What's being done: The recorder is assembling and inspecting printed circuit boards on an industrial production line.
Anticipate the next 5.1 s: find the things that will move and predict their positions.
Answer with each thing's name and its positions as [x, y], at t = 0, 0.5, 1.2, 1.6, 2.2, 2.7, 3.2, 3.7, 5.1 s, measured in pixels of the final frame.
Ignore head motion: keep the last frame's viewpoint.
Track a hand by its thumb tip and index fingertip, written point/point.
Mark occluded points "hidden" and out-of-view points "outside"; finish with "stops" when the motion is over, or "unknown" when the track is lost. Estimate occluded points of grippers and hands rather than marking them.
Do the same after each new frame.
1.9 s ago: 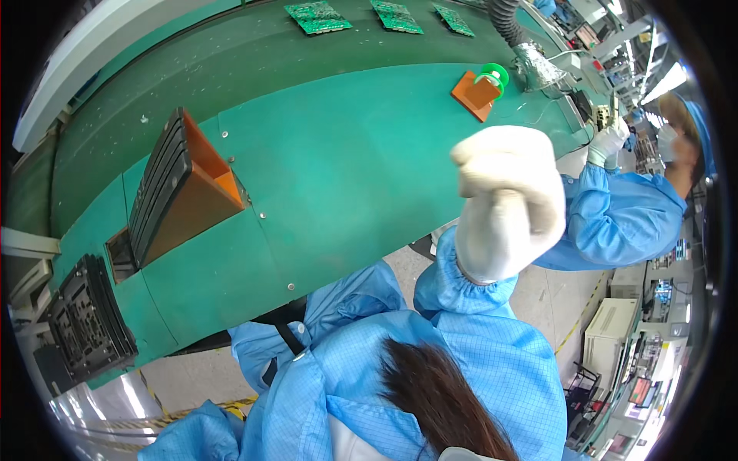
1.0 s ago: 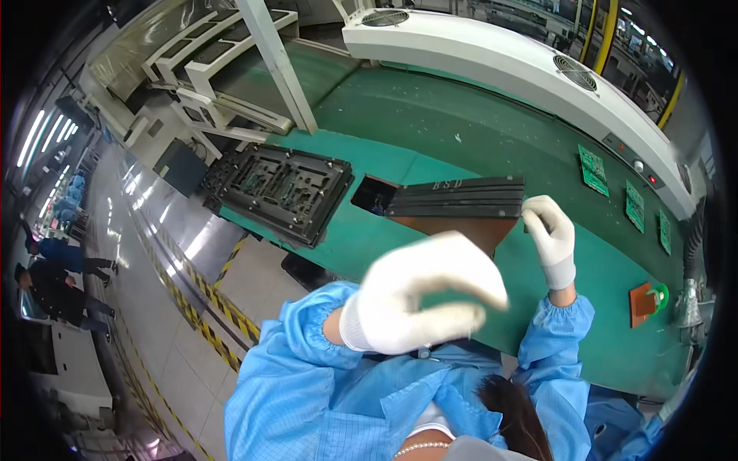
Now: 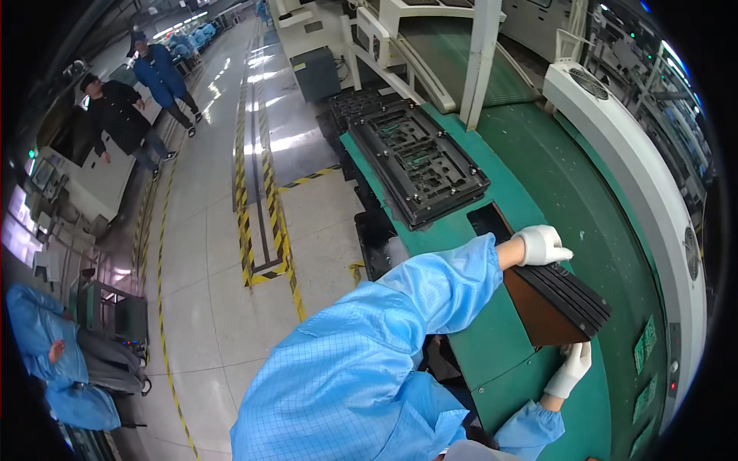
left hand: [569, 251]/[553, 254] [561, 249]/[544, 256] [545, 242]/[551, 242] [553, 235]/[537, 244] [556, 237]/[539, 248] [552, 235]/[536, 248] [536, 228]/[527, 234] [537, 218]/[520, 229] [534, 210]/[516, 221]
right hand: [577, 336]/[570, 337] [564, 335]/[564, 332] [561, 328]/[561, 329] [558, 331]/[562, 323] [558, 337]/[562, 332] [554, 337]/[559, 333] [550, 328]/[551, 325] [549, 325]/[548, 328] [544, 321]/[541, 321]

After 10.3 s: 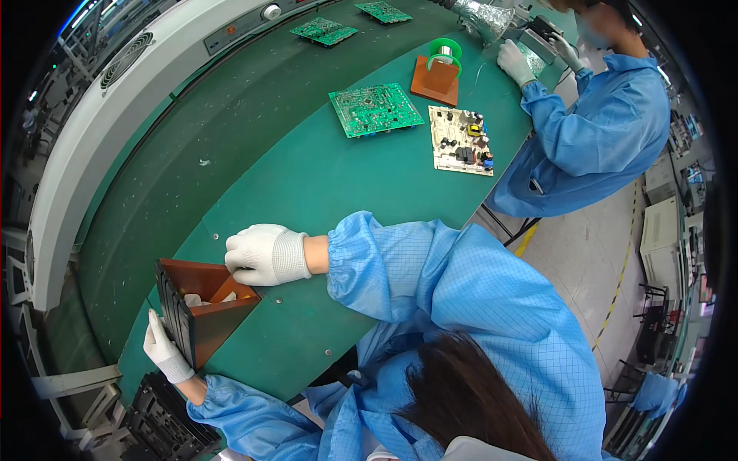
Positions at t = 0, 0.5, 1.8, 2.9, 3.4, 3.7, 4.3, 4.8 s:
left hand: [147, 313]/[165, 322] [164, 307]/[173, 307] [160, 289]/[178, 293] [159, 290]/[177, 295] [172, 318]/[170, 311] [159, 307]/[175, 314] [153, 310]/[171, 323] [153, 311]/[170, 324]
right hand: [239, 277]/[244, 272] [255, 261]/[247, 257] [253, 237]/[250, 231] [252, 239]/[247, 234] [239, 286]/[237, 278] [239, 275]/[239, 267] [234, 280]/[239, 275] [235, 281]/[240, 277]

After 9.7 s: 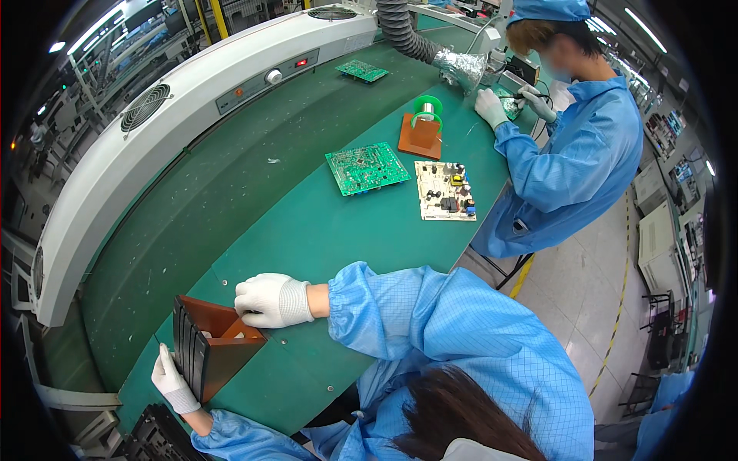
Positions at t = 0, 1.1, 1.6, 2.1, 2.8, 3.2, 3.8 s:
left hand: [159, 346]/[175, 359] [155, 349]/[166, 349] [154, 350]/[162, 347] stops

